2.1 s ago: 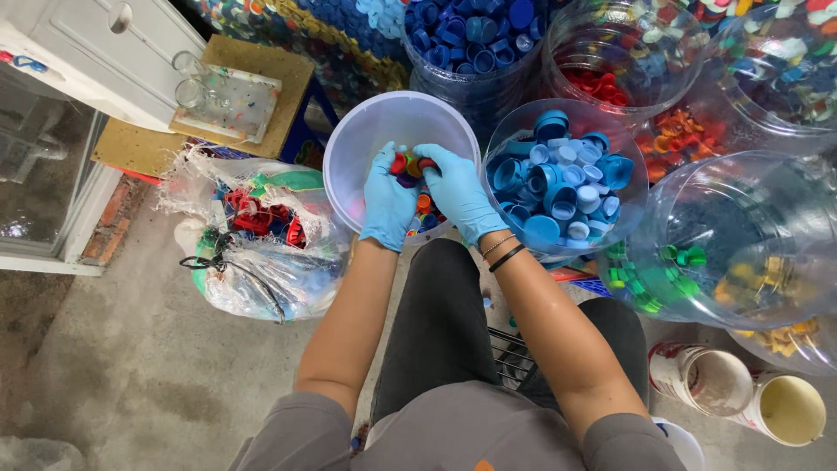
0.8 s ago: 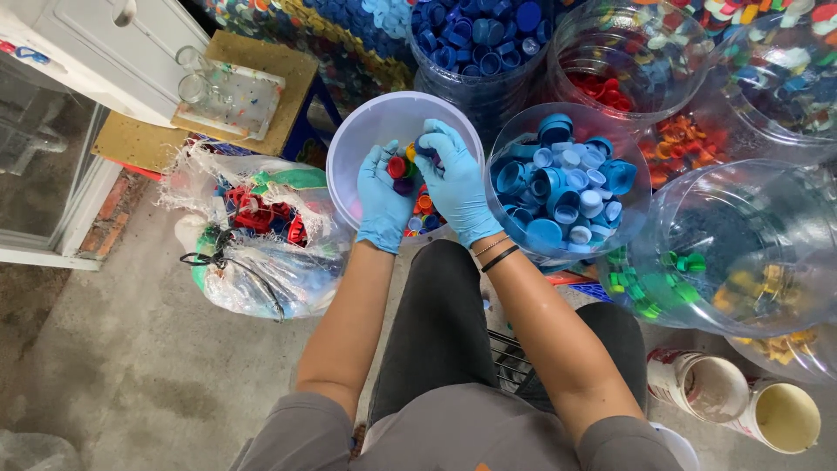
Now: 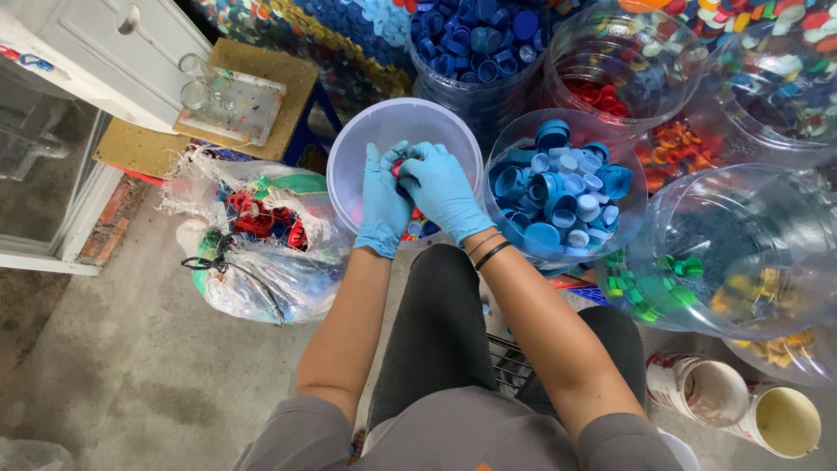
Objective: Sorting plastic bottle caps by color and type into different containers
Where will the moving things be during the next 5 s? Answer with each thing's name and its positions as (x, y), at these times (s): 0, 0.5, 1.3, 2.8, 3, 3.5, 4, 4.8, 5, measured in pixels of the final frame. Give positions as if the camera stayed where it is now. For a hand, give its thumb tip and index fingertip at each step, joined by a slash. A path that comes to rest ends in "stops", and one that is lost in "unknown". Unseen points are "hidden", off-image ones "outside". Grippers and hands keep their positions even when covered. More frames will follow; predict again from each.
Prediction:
red bottle cap: (396, 169) (464, 121) hidden hidden hidden hidden hidden hidden hidden
yellow bottle cap: (408, 166) (408, 174) (442, 167) (506, 172) (635, 220) outside hidden hidden hidden
light green bottle cap: hidden hidden hidden hidden (522, 193) (560, 208) (716, 250) hidden hidden
purple bottle cap: (399, 191) (405, 191) (441, 190) hidden hidden hidden hidden hidden hidden
left hand: (371, 145)/(406, 144) (380, 150)/(406, 153) (402, 143)/(441, 140) (488, 171)/(507, 166) (512, 193)/(519, 179) (555, 214)/(557, 192) (703, 260)/(737, 239) (531, 181)/(541, 167) (431, 192)/(423, 189)
right hand: (400, 180)/(403, 175) (466, 130)/(467, 130) (456, 199)/(446, 185) (505, 182)/(517, 174) (618, 231)/(639, 229) outside outside outside (830, 344)/outside

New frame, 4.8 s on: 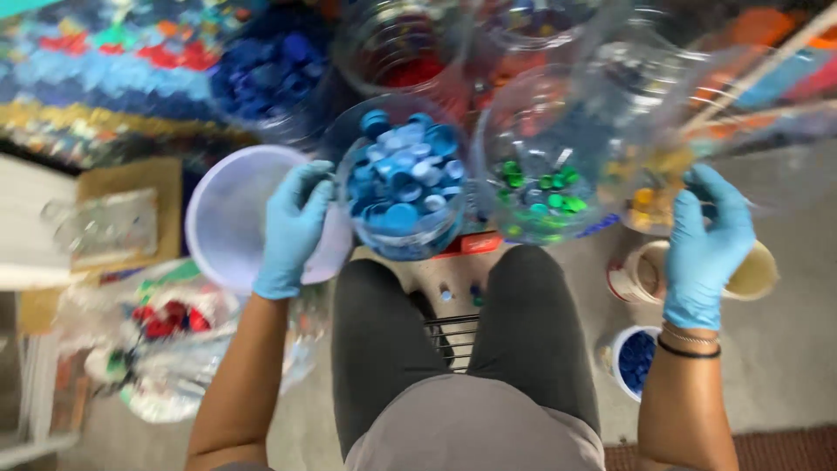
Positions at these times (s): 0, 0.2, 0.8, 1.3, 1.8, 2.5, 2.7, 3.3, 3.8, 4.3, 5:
red bottle cap: hidden hidden hidden hidden hidden hidden hidden (268, 213) (268, 199) (260, 209) (248, 198)
left hand: (326, 185)/(329, 169) (286, 229)/(282, 229) (327, 240)/(328, 198) (284, 219)/(290, 216) (214, 204)/(221, 195) (223, 201)/(238, 196) (211, 203)/(232, 197) (208, 213)/(224, 203) (215, 207)/(231, 199) (222, 213)/(235, 202) (224, 223)/(234, 210)
right hand: (685, 199)/(697, 171) (622, 203)/(626, 178) (394, 298)/(385, 275) (383, 291)/(373, 272) (243, 233)/(233, 204) (253, 237)/(229, 210) (257, 236)/(233, 206) (265, 209)/(254, 196) (257, 214)/(240, 187) (262, 217)/(247, 197) (248, 206)/(237, 182)

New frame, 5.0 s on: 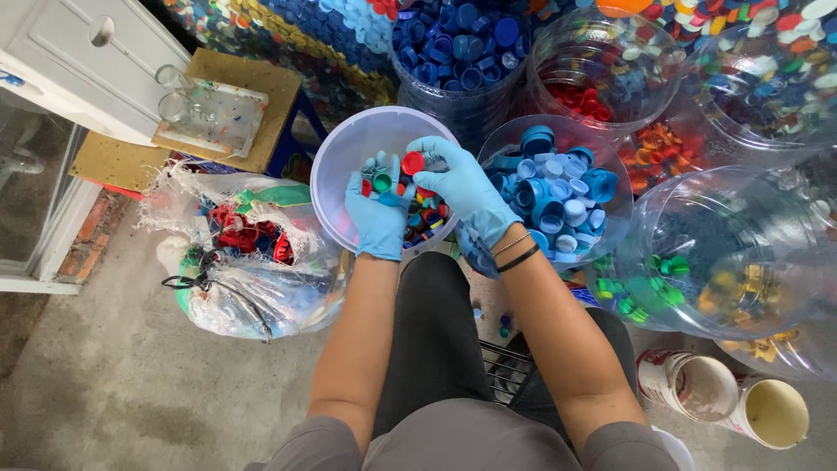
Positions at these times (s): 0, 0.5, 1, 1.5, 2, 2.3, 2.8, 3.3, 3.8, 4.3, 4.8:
red bottle cap: (412, 164) (557, 93) hidden hidden hidden hidden hidden hidden hidden hidden hidden
red bottle cap: (366, 187) (409, 143) (485, 130) (522, 150) (603, 67) hidden hidden hidden hidden hidden hidden
dark green bottle cap: (382, 183) (421, 148) (495, 141) (508, 154) (521, 169) (514, 156) (501, 166) (542, 218) (734, 265) hidden hidden
teal bottle cap: (388, 199) (425, 169) (489, 163) (499, 177) (509, 191) (511, 179) (543, 186) hidden hidden hidden hidden
left hand: (356, 170)/(371, 163) (406, 124)/(418, 131) (488, 107)/(502, 119) (512, 120)/(531, 149) (494, 114)/(536, 152) (474, 112)/(523, 136) (481, 130)/(504, 145) (537, 169)/(554, 182) (506, 211)/(511, 206) (401, 193)/(388, 181) (385, 210)/(391, 181)
right hand: (410, 172)/(409, 144) (555, 110)/(553, 83) (604, 105)/(627, 106) (520, 158)/(518, 132) (591, 79)/(604, 53) (563, 124)/(562, 101) (543, 194)/(543, 185) (539, 232)/(548, 199) (722, 278)/(749, 254) (721, 284)/(740, 267) (615, 292)/(620, 271)

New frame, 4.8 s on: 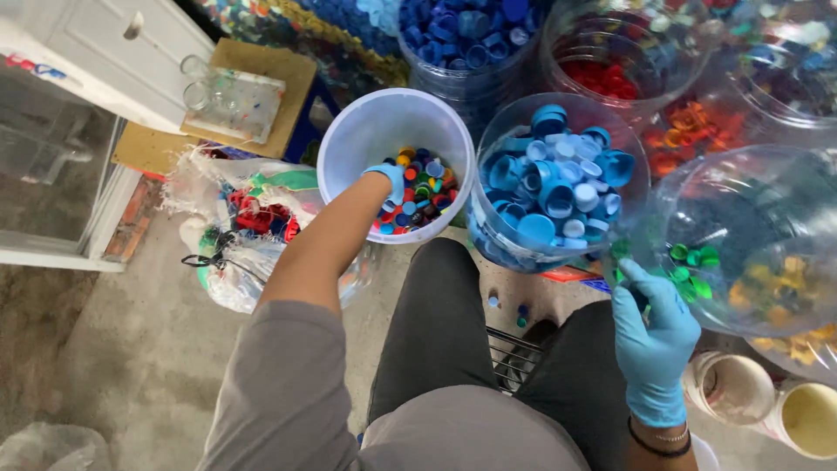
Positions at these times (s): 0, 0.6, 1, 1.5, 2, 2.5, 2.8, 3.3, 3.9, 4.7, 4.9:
large dark blue bottle cap: hidden hidden hidden (467, 175) (503, 17) outside hidden hidden hidden hidden hidden
orange bottle cap: hidden hidden hidden hidden hidden hidden hidden hidden hidden (391, 148) (394, 169)
left hand: (396, 199)/(404, 170) (406, 183)/(412, 183) (413, 168)/(417, 173) (472, 199)/(479, 151) (396, 175)/(379, 126) (370, 200)/(363, 167) (376, 189)/(376, 161) (411, 220)/(407, 186) (443, 229)/(431, 193) (407, 153)/(412, 127) (382, 131)/(405, 130)
right hand: (621, 287)/(627, 264) (606, 288)/(613, 267) (563, 283)/(560, 254) (477, 186)/(477, 166) (515, 15)/outside outside outside (487, 23)/(469, 3) (484, 154)/(473, 134) (419, 176)/(417, 145) (418, 157)/(418, 133)

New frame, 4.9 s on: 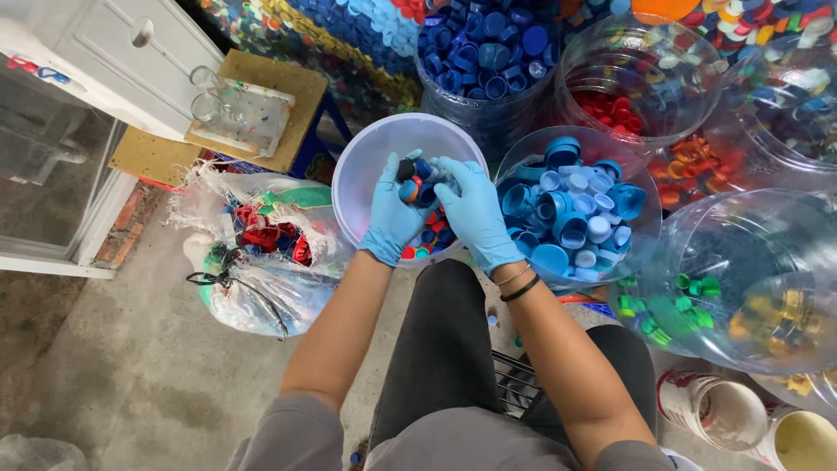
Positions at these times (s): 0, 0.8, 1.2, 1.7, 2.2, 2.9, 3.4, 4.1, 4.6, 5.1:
navy bottle cap: (422, 167) (427, 172) (478, 92) (529, 7) hidden hidden hidden hidden hidden hidden
navy bottle cap: (424, 195) (424, 200) (415, 197) (415, 198) (417, 188) (515, 80) (545, 22) hidden hidden hidden
pale blue bottle cap: hidden hidden hidden (419, 175) (413, 168) (409, 172) (403, 173) (415, 171) (434, 184) (548, 185)
orange bottle cap: (411, 191) (410, 194) (402, 190) (402, 192) (401, 187) (397, 192) (393, 194) (403, 194) (413, 201) (429, 206)
black bottle cap: (405, 169) (406, 169) (394, 173) (394, 175) (390, 172) (383, 176) (378, 180) (388, 178) (395, 185) (411, 188)
red bottle cap: hidden hidden hidden (411, 182) (408, 173) (404, 181) (400, 183) (409, 181) (420, 189) (436, 193)
left hand: (401, 153)/(423, 153) (406, 157)/(426, 159) (396, 166)/(409, 151) (391, 169)/(405, 155) (384, 166)/(399, 146) (375, 171)/(389, 156) (370, 177)/(386, 156) (380, 175)/(394, 153) (388, 179)/(400, 182) (400, 180)/(419, 170)
right hand: (436, 181)/(437, 157) (422, 186)/(421, 168) (470, 108)/(466, 76) (520, 17)/(522, 2) (473, 68)/(470, 65) (496, 86)/(498, 68) (538, 38)/(541, 19) (486, 76)/(484, 72) (429, 195)/(418, 167) (554, 219)/(549, 180)

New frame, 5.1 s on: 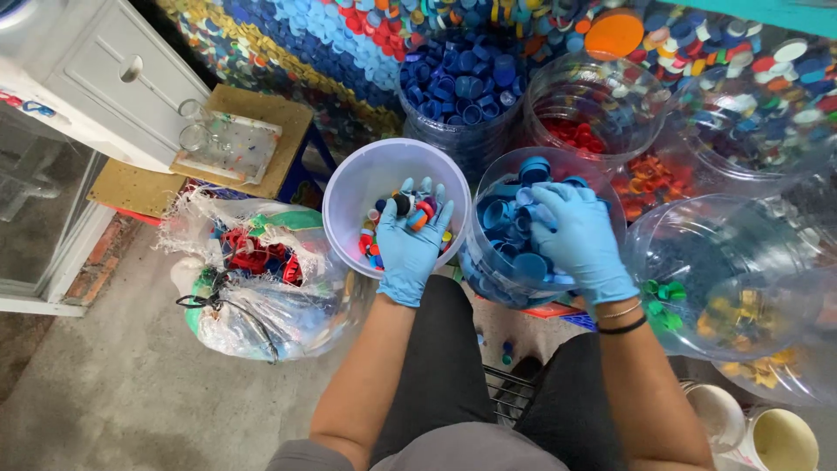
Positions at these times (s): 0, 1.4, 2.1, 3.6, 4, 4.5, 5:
orange bottle cap: (418, 220) hidden (441, 242) (408, 239) (416, 236) (415, 229) (422, 231)
black bottle cap: (402, 204) (425, 214) (426, 219) (392, 215) (396, 214) (397, 214) (405, 216)
red bottle cap: (425, 208) (448, 211) (446, 229) (422, 237) (424, 239) (451, 235) hidden
left hand: (391, 197)/(409, 187) (415, 193)/(434, 198) (420, 207)/(437, 192) (377, 202)/(402, 192) (380, 205)/(402, 190) (388, 208)/(407, 193) (395, 210)/(414, 194)
right hand: (534, 227)/(527, 192) (445, 246)/(435, 213) (552, 216)/(562, 205) (426, 240)/(426, 224) (422, 243)/(421, 228) (453, 240)/(449, 224) (595, 115)/(612, 101)

